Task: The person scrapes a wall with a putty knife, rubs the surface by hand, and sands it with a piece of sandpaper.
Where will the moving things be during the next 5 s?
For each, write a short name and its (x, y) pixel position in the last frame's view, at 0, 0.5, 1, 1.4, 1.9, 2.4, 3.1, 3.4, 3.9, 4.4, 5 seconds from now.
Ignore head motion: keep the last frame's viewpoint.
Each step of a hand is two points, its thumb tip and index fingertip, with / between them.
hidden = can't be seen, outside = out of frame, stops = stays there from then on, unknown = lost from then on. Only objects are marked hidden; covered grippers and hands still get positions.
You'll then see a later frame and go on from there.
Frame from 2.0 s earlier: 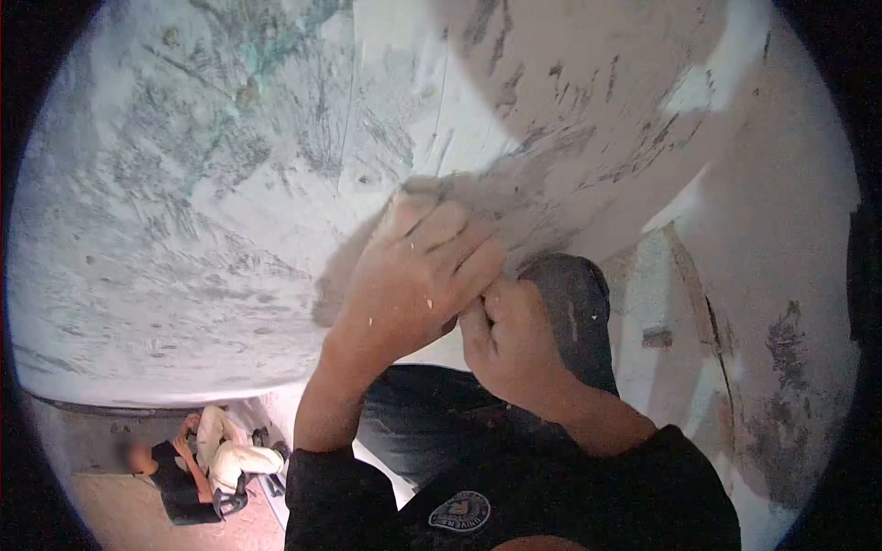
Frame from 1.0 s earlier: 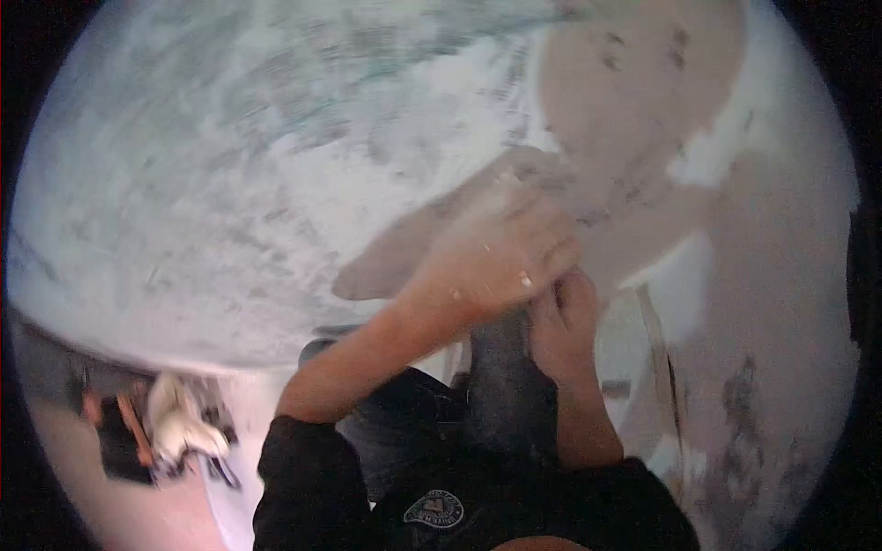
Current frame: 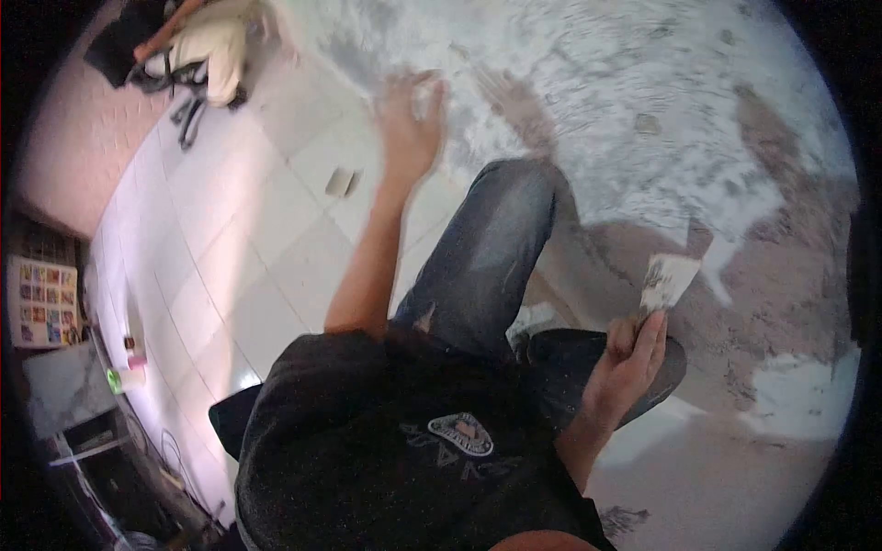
metal putty knife: (659, 296) (579, 216) (600, 168) (547, 158) (698, 315) (815, 397) (821, 385) (829, 379) (828, 381) (829, 389) (726, 420)
left hand: (440, 88)/(434, 76) (535, 355)/(562, 310) (476, 236)/(500, 198) (481, 307)/(540, 204) (617, 307)/(658, 220) (801, 390)/(808, 425) (799, 397)/(815, 406) (800, 391)/(820, 400) (798, 404)/(818, 411) (802, 409)/(821, 414) unknown
right hand: (661, 315)/(642, 314) (568, 247)/(571, 249) (602, 187)/(569, 194) (563, 173)/(540, 141) (691, 340)/(683, 306) (804, 402)/(807, 379) (807, 401)/(806, 383) (811, 399)/(811, 383) (809, 399)/(810, 374) (820, 400)/(821, 373) (728, 431)/(714, 420)

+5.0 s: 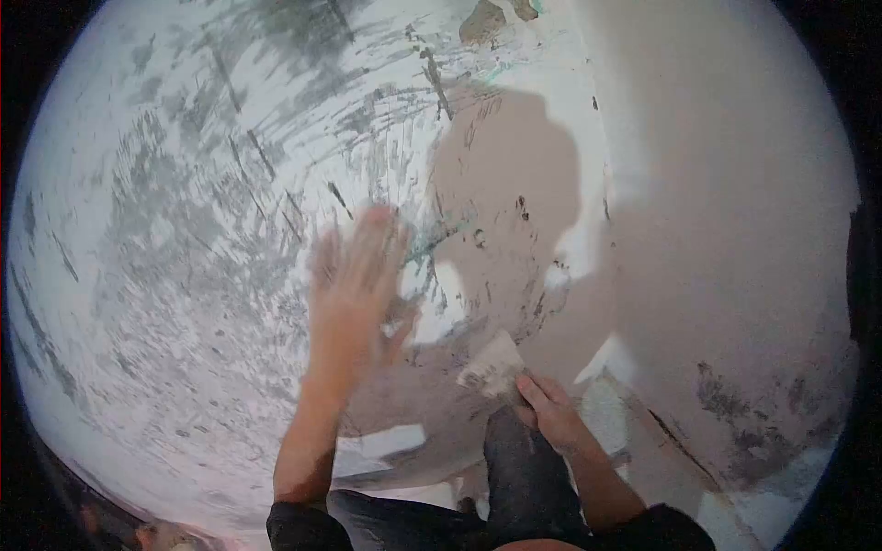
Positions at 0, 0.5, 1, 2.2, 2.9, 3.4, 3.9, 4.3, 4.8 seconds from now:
metal putty knife: (504, 380) (589, 412) (565, 423) (402, 513) (462, 488) (565, 418) (545, 352) (553, 301) (561, 288)
left hand: (416, 309)/(413, 230) (373, 234)/(315, 183) (210, 353)/(174, 360) outside/(326, 546) outside (261, 530)/(276, 503) (526, 389)/(571, 365) (553, 322)/(573, 308) (565, 320)/(579, 301)
right hand: (514, 378)/(505, 394) (586, 417)/(585, 424) (568, 429)/(566, 435) (405, 519)/(410, 514) (474, 499)/(471, 501) (575, 422)/(561, 427) (550, 364)/(534, 360) (550, 311)/(540, 307) (566, 302)/(550, 300)

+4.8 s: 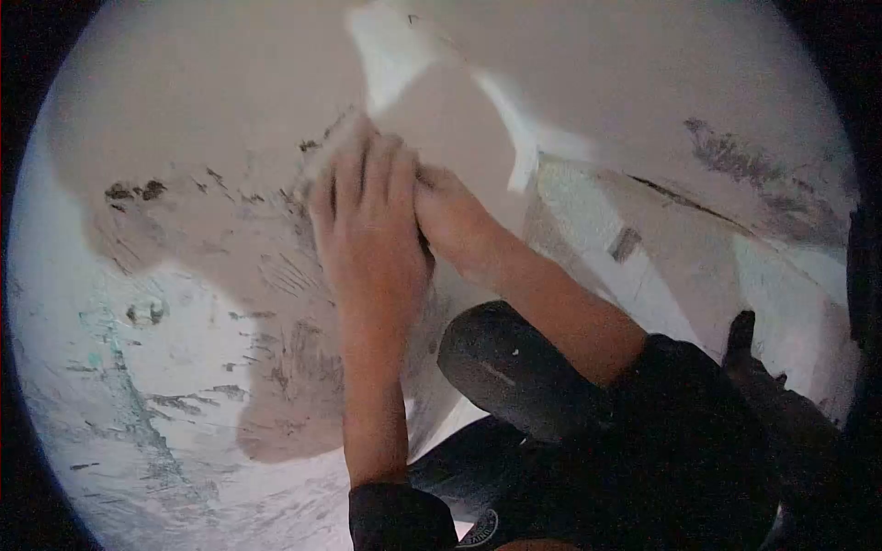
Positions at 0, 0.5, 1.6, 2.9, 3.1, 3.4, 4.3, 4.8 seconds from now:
metal putty knife: (361, 165) (365, 156) (375, 138) (433, 479) (450, 515) (482, 364) (423, 283) (406, 537)
left hand: (411, 210)/(408, 161) (415, 206)/(419, 157) (424, 182)/(427, 134) (406, 488)/(406, 433) outside/(416, 463) outside/(352, 513) outside outside
right hand: (390, 179)/(367, 190) (392, 176)/(370, 183) (395, 155)/(376, 166) (478, 460)/(458, 412) (463, 521)/(436, 465) (466, 391)/(457, 321) (409, 287)/(422, 233) outside/(389, 508)

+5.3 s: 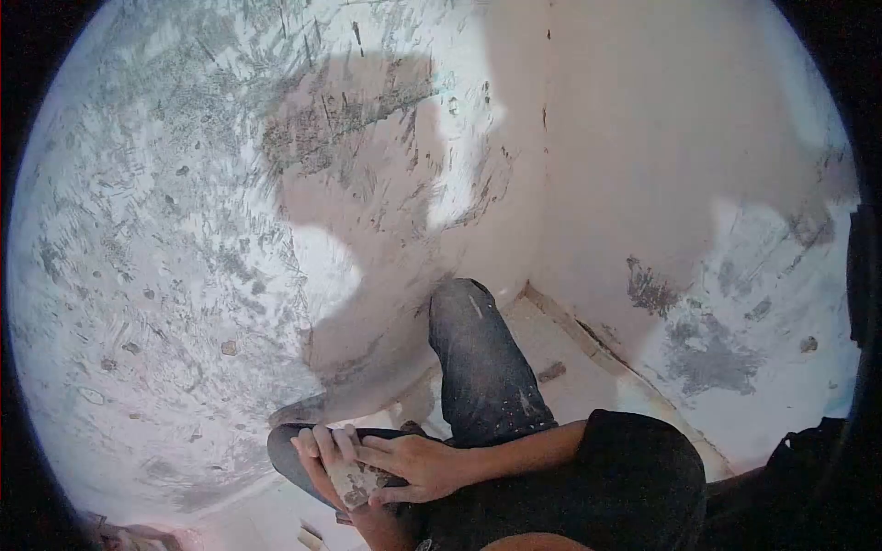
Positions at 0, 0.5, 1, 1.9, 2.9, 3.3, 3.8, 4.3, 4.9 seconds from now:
metal putty knife: (361, 477) (493, 243) (491, 177) (479, 177) (487, 182) (483, 179) (490, 191) (492, 189) (483, 276)
left hand: (292, 441)/(313, 448) (409, 389)/(385, 367) (475, 211)/(511, 180) (490, 200)/(500, 173) (497, 197)/(505, 174) (500, 204)/(505, 178) (501, 206)/(507, 176) (501, 213)/(506, 183) (483, 293)/(477, 285)
right hand: (375, 497)/(345, 446) (475, 263)/(499, 222) (482, 197)/(506, 163) (475, 195)/(485, 174) (485, 191)/(487, 179) (485, 198)/(488, 187) (488, 200)/(491, 187) (481, 206)/(483, 195) (485, 321)/(480, 318)

